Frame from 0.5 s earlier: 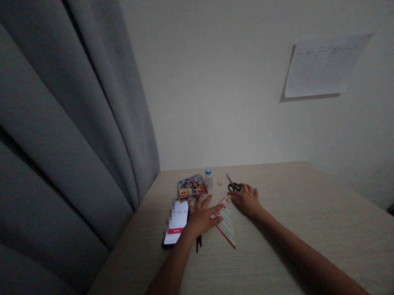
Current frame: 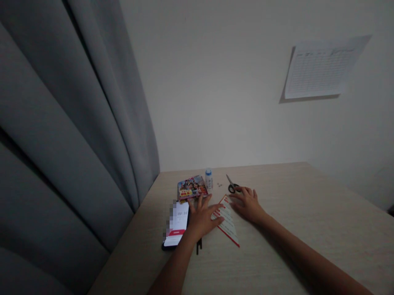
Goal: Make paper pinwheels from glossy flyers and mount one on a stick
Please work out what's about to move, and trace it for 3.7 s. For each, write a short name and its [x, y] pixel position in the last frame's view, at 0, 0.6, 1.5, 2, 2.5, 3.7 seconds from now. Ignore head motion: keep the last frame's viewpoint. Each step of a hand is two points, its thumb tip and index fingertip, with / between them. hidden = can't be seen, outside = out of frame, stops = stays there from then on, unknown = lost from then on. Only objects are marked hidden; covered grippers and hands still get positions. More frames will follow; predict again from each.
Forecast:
square glossy flyer sheet: [226, 219] [225, 218] [225, 211] [223, 210] [228, 210] [231, 214]
left hand: [223, 221]/[222, 206] [221, 227]/[219, 207] [221, 220]/[221, 218] [222, 220]/[218, 198] [221, 222]/[220, 206] [228, 223]/[228, 210]
right hand: [232, 204]/[229, 197] [232, 220]/[226, 211] [230, 226]/[228, 217] [232, 218]/[232, 219] [242, 208]/[235, 203] [246, 220]/[239, 213]

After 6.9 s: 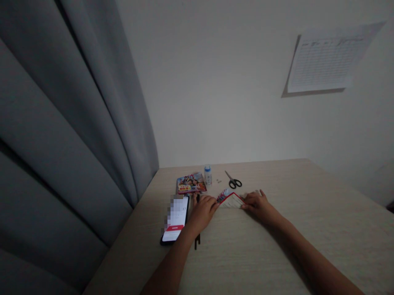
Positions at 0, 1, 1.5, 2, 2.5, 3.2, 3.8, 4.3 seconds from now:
left hand: [219, 205]/[218, 207] [219, 207]/[222, 204] [219, 206]/[222, 202] [222, 208]/[224, 201] [223, 205]/[224, 198] stops
right hand: [241, 207]/[241, 209] [239, 204]/[238, 201] [239, 203]/[237, 199] stops

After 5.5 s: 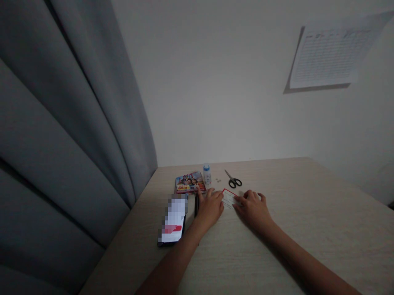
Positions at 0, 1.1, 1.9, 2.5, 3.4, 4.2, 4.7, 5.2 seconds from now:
left hand: [223, 202]/[226, 197] [230, 208]/[228, 195] [229, 208]/[227, 196] unknown
right hand: [236, 204]/[236, 198] [236, 204]/[238, 193] [252, 203]/[250, 189] [249, 202]/[242, 191] [234, 206]/[231, 192] [236, 206]/[231, 192] [237, 206]/[231, 193] [236, 206]/[233, 194]

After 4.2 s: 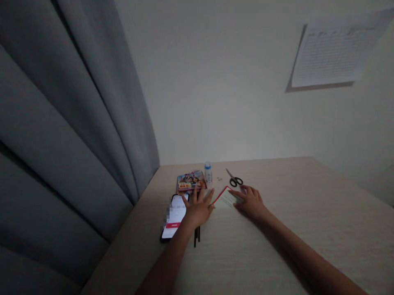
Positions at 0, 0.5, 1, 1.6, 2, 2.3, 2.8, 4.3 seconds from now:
left hand: [213, 204]/[213, 189] [206, 207]/[208, 189] [226, 204]/[226, 193] [225, 203]/[225, 193] [225, 204]/[224, 193] [225, 203]/[221, 192] [225, 203]/[222, 193] [217, 196]/[217, 202]
right hand: [236, 204]/[232, 190] [237, 204]/[232, 191] [237, 204]/[234, 192] [247, 204]/[242, 193] [257, 205]/[248, 193] [254, 202]/[245, 192] [245, 201]/[242, 194] unknown

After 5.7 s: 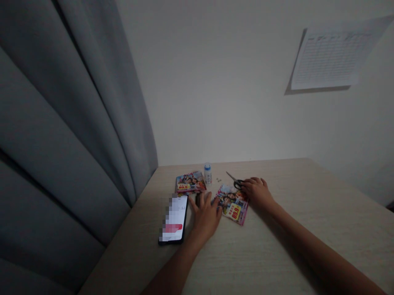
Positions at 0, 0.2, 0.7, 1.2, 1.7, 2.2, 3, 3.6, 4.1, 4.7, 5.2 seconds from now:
square glossy flyer sheet: [233, 204] [233, 204] [234, 205] [234, 204] [233, 204] [233, 201] [233, 191] [233, 183] [227, 182] [228, 178] [227, 176]
black-handled scissors: [236, 181] [238, 182] [240, 183] [244, 181] [244, 186] [244, 190] [253, 180] [256, 177] [251, 197] [242, 203] [243, 207]
right hand: [243, 188]/[240, 186] [245, 187]/[245, 189] [247, 187]/[247, 187] [249, 184]/[250, 183] [249, 192]/[246, 186] [249, 193]/[244, 186] [257, 185]/[250, 177] [257, 182]/[255, 174] [250, 199]/[247, 200] [241, 208]/[238, 206] [241, 209]/[238, 208]

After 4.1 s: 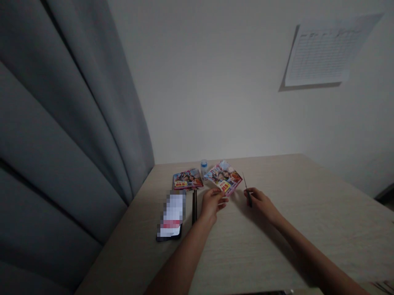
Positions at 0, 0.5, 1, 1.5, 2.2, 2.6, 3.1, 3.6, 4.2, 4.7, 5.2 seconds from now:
square glossy flyer sheet: [224, 178] [225, 174] [224, 172] [218, 171] [219, 170] [219, 170] [219, 170] [219, 169] [222, 170] stops
black-handled scissors: [247, 191] [239, 197] [240, 201] [236, 202] stops
right hand: [246, 193]/[244, 195] [237, 202]/[235, 200] [238, 203]/[235, 203] [237, 207]/[233, 207] [237, 207]/[233, 207] [237, 208]/[233, 207] [236, 208]/[233, 207] [236, 208]/[233, 207] stops

